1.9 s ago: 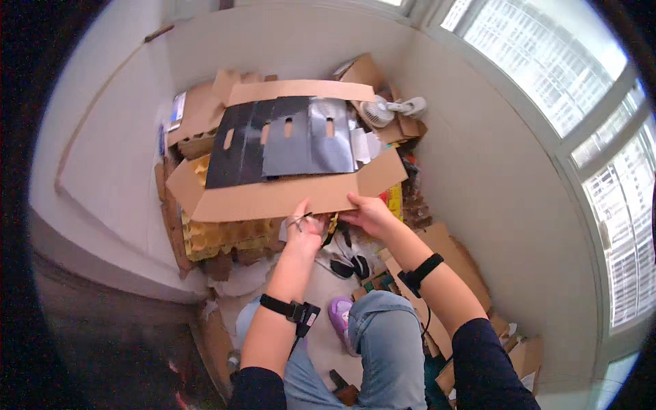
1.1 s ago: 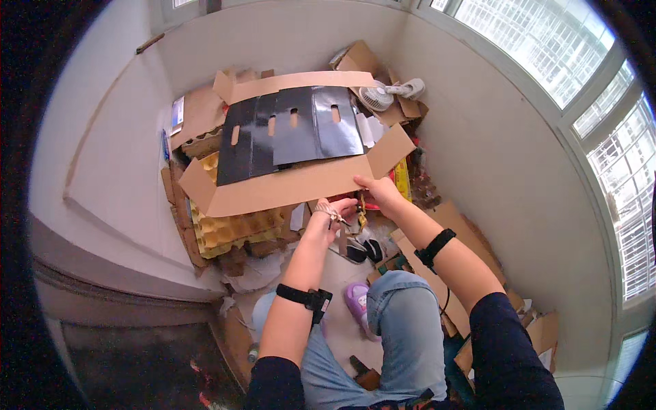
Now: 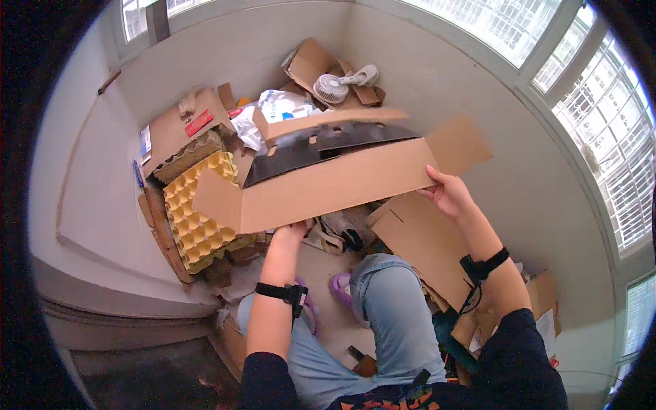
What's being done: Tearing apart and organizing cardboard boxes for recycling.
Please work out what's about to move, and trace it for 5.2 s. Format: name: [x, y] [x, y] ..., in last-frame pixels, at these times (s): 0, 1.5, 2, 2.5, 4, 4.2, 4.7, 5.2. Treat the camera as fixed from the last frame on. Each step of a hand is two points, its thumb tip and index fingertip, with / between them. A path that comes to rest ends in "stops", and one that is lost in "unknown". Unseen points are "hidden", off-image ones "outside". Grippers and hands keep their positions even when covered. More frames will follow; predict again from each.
black and brown printed cardboard box: [333, 164] [414, 188] [416, 232] [411, 260] stops
bundle of yellow, black and tan ribbons: [320, 230] [238, 306] [214, 278] [265, 243] [463, 225] [461, 235] [456, 230] [452, 248]
left hand: [280, 191]/[293, 185] [216, 293]/[221, 288] [194, 261]/[198, 250] [268, 209]/[269, 193] [420, 186]/[418, 169] [465, 212]/[462, 190] [456, 221]/[451, 203] [453, 228]/[456, 198]
right hand: [430, 166]/[421, 166] [474, 212]/[468, 211] [490, 237]/[488, 235] [440, 216]/[438, 201] [468, 214]/[462, 211] [464, 218]/[455, 219] [466, 218]/[457, 214] [495, 226]/[496, 227]

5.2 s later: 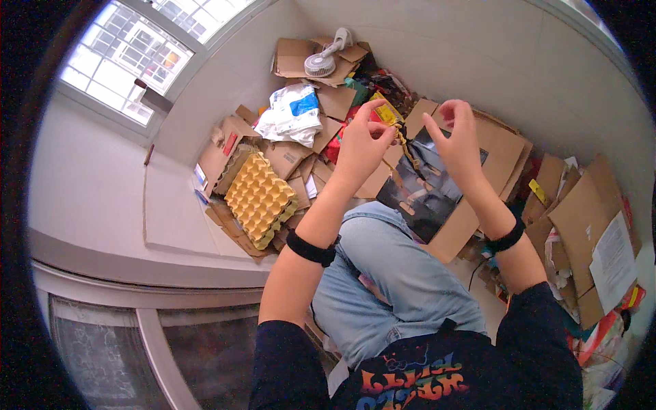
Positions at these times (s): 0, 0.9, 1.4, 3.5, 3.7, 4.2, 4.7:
bundle of yellow, black and tan ribbons: [407, 152] [387, 135] [417, 155] [421, 172] [418, 175] [425, 167] [414, 168]
left hand: [394, 132]/[384, 104] [359, 109]/[353, 93] [411, 145]/[412, 126] [409, 161]/[405, 136] [404, 160]/[403, 130] [409, 153]/[405, 122] [402, 152]/[382, 134]
right hand: [432, 109]/[449, 111] [416, 165]/[423, 171] [413, 156]/[417, 141] [414, 152]/[415, 154] [413, 150]/[418, 152] [420, 140]/[423, 139] [416, 140]/[421, 138]

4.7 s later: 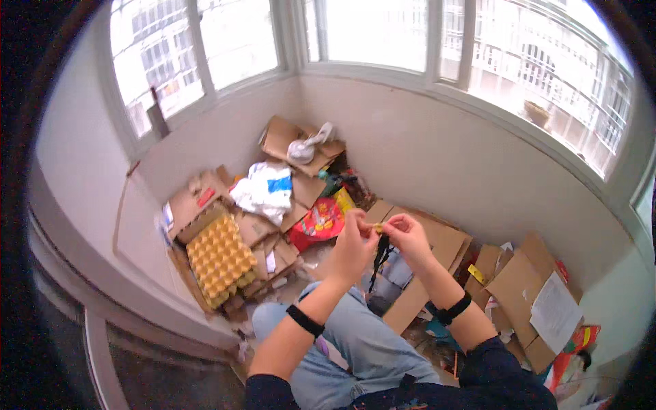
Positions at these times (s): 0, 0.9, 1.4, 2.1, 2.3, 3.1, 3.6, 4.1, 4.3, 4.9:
bundle of yellow, black and tan ribbons: [381, 244] [376, 250] [378, 253] [373, 249] [370, 248] [377, 255] [370, 249] [374, 257] stops
left hand: [375, 231]/[364, 215] [369, 239]/[368, 231] [370, 245]/[364, 242] [365, 241]/[363, 233] [359, 238]/[359, 233] [367, 244]/[363, 246] [362, 239]/[360, 240] [365, 247]/[369, 238] [361, 246]/[362, 241] [365, 237]/[362, 221]
right hand: [385, 224]/[388, 224] [378, 236]/[380, 225] [378, 238]/[381, 229] [377, 235]/[375, 232] [375, 231]/[372, 232] [377, 238]/[378, 238] [374, 236]/[375, 234] [374, 239]/[372, 232] stops

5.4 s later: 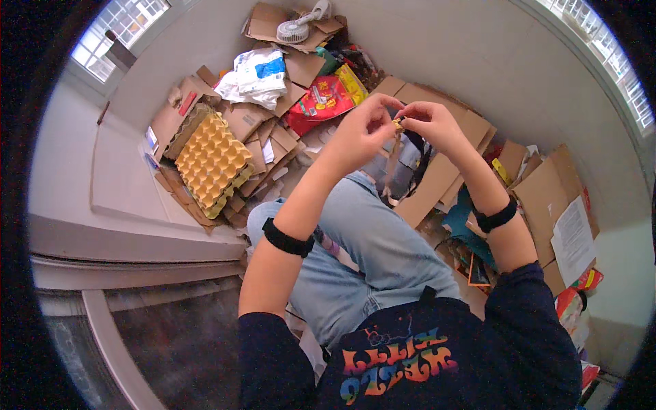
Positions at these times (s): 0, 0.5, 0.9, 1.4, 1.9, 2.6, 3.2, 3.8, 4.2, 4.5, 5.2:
black and brown printed cardboard box: [408, 159] [408, 159] [408, 159] [408, 159] [408, 159] [408, 159] [408, 159] [408, 159] [408, 159] [408, 159] [354, 112]
bundle of yellow, black and tan ribbons: [401, 141] [384, 140] [390, 134] [377, 166] [357, 143] [386, 80] [206, 177] [232, 255] [261, 265] [262, 263] [258, 256]
left hand: [389, 131]/[398, 114] [295, 76]/[322, 73] [286, 91]/[307, 90] [253, 91]/[278, 85] [173, 167]/[171, 160] [211, 90]/[213, 80] [175, 137]/[187, 132] [216, 243]/[224, 240] [247, 269]/[248, 270] [248, 275]/[249, 272] [249, 266]/[252, 264]
right hand: [403, 122]/[399, 119] [428, 129]/[427, 128] [457, 108]/[457, 121] [503, 98]/[487, 97] [545, 95]/[534, 95] [394, 11]/[383, 7] [306, 90]/[300, 90] [421, 142]/[417, 144] [435, 158]/[435, 163] [440, 167]/[439, 172] [426, 165]/[430, 172]

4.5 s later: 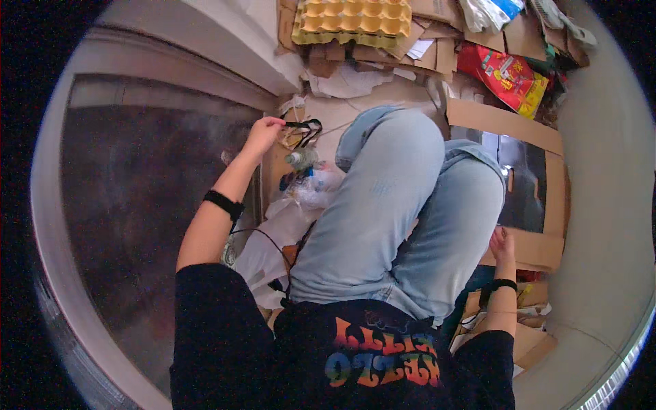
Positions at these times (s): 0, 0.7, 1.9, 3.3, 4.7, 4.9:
black and brown printed cardboard box: [509, 182] [512, 177] [580, 236] [640, 207] [605, 226] [604, 220]
left hand: [275, 127]/[278, 125] [284, 121]/[289, 121] [363, 36]/[367, 36] [575, 156]/[590, 139] [622, 110]/[621, 108] [602, 80]/[602, 79]
right hand: [502, 225]/[497, 224] [500, 212]/[494, 217] [580, 245]/[577, 234] unknown

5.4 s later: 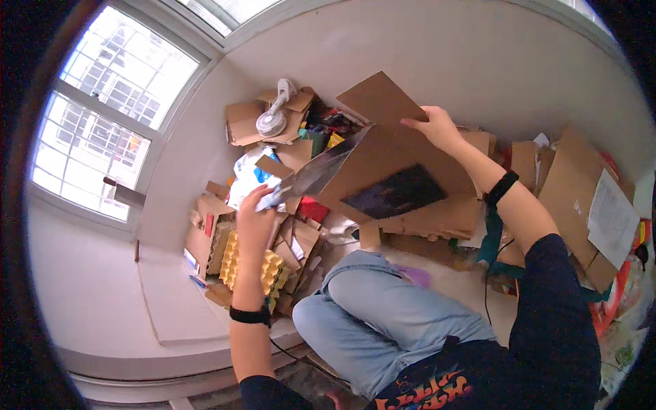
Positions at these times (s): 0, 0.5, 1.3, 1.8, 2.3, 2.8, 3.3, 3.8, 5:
black and brown printed cardboard box: [384, 169] [381, 172] [324, 211] [324, 193] [340, 191] [337, 188] [311, 186] [358, 190] [356, 187]
left hand: [273, 207]/[271, 190] [291, 169]/[288, 166] [261, 163]/[253, 163] [270, 161]/[262, 158] [279, 160]/[273, 157] [282, 159]/[275, 151] [228, 216]/[229, 203] [297, 247]/[299, 237] [310, 226]/[313, 217]
right hand: [404, 122]/[408, 117] [408, 140]/[408, 135] [402, 197]/[389, 190] [397, 226]/[383, 199] [374, 214]/[359, 161] [355, 199]/[355, 182] [331, 188]/[324, 179] [381, 219]/[368, 205] [364, 204]/[358, 198]

